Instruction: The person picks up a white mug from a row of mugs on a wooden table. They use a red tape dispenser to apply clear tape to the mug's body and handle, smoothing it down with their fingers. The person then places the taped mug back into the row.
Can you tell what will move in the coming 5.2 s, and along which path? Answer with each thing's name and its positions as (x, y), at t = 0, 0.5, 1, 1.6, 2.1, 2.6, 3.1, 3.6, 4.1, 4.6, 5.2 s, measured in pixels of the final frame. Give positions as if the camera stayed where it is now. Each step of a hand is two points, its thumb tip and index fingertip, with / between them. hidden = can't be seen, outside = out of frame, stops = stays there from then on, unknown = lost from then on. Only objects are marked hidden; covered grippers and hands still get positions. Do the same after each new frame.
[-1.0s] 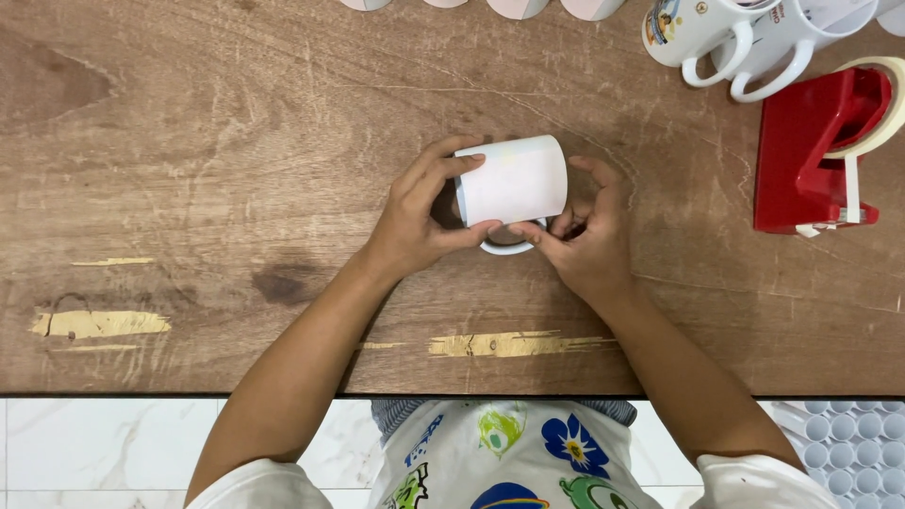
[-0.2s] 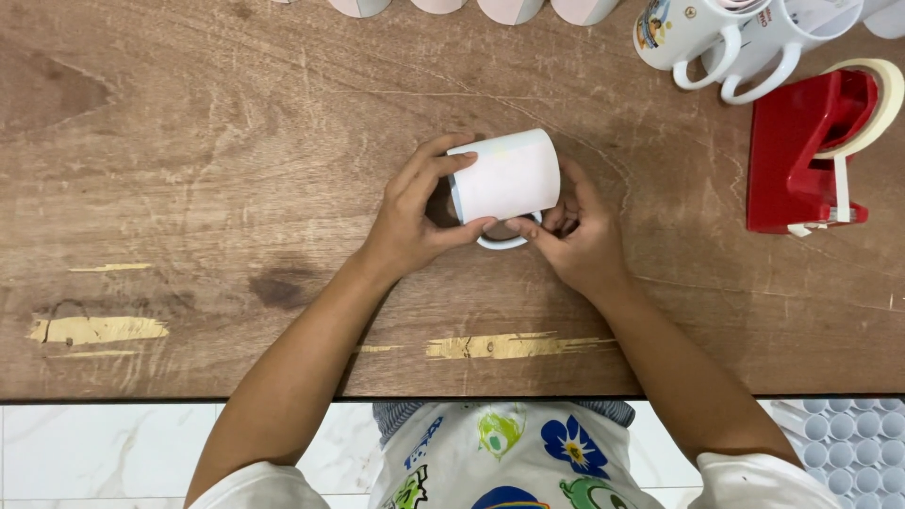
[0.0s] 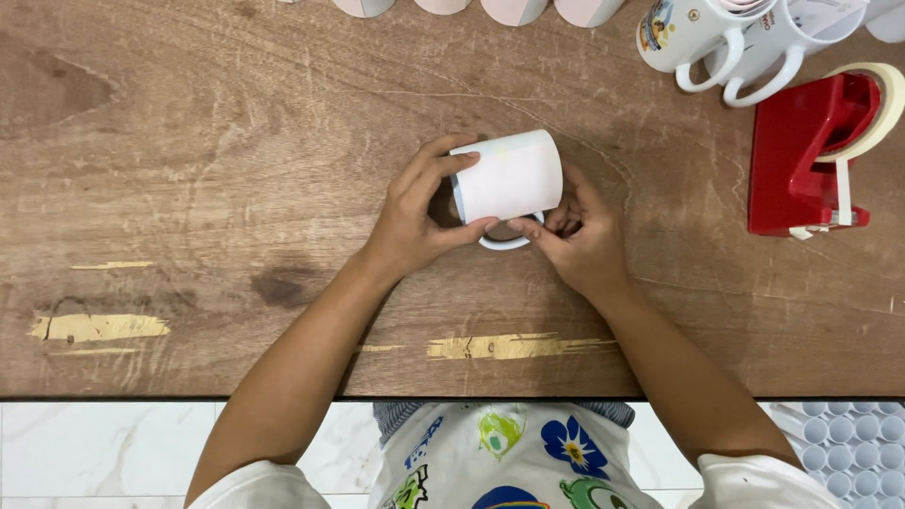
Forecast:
white mug wrapped in pale pink paper: (506, 180) (506, 177) (506, 175) (507, 177) (507, 176) (506, 174) (505, 174) (504, 173) (478, 176) (516, 198) (539, 176)
left hand: (498, 219)/(478, 157) (498, 213)/(476, 149) (498, 221)/(463, 151) (494, 215)/(464, 158) (497, 214)/(473, 166) (493, 214)/(471, 165) (491, 213)/(468, 166) (492, 214)/(471, 163) (476, 217)/(448, 167) (480, 256)/(456, 209) (467, 201)/(473, 158)
right hand: (514, 224)/(558, 162) (516, 221)/(560, 157) (510, 220)/(565, 151) (513, 213)/(566, 148) (514, 211)/(567, 146) (516, 212)/(569, 141) (515, 217)/(563, 145) (512, 213)/(562, 142) (504, 249)/(508, 223) (597, 197)/(583, 177) (594, 163)/(606, 134)

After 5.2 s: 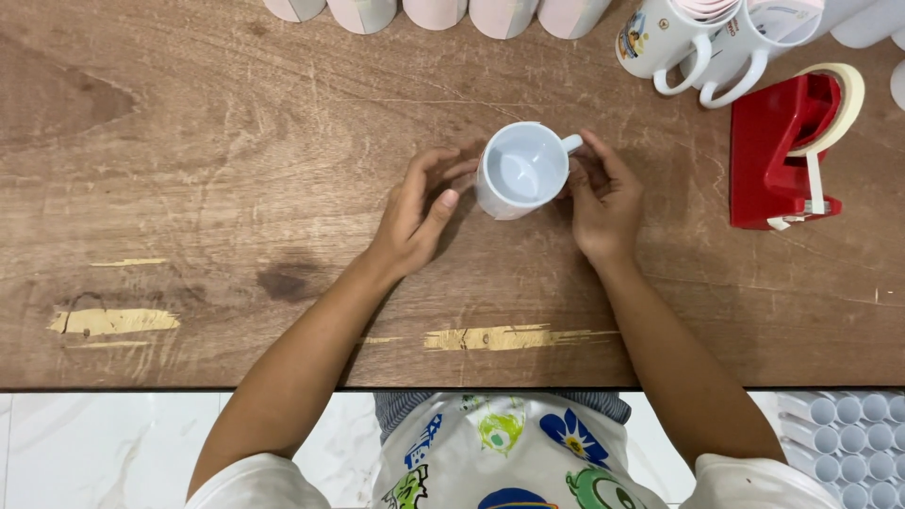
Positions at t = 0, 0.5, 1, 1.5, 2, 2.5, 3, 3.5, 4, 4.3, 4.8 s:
white mug wrapped in pale pink paper: (523, 171) (522, 170) (520, 170) (505, 156) (444, 126) (333, 76) (267, 27) stops
left hand: (454, 190)/(460, 152) (462, 187)/(457, 167) (459, 185)/(457, 175) (451, 176)/(447, 169) (392, 158)/(399, 160) (287, 132)/(300, 126) (243, 107)/(243, 78) (255, 108)/(243, 75) (272, 108)/(250, 79) (291, 118)/(276, 109) (492, 169)/(481, 155)
right hand: (576, 160)/(586, 133) (536, 208)/(560, 167) (501, 217)/(552, 163) (506, 200)/(540, 137) (457, 174)/(475, 99) (332, 135)/(352, 47) (270, 81)/outside (263, 69)/outside (269, 74)/outside (307, 97)/(307, 21) (471, 179)/(476, 120)

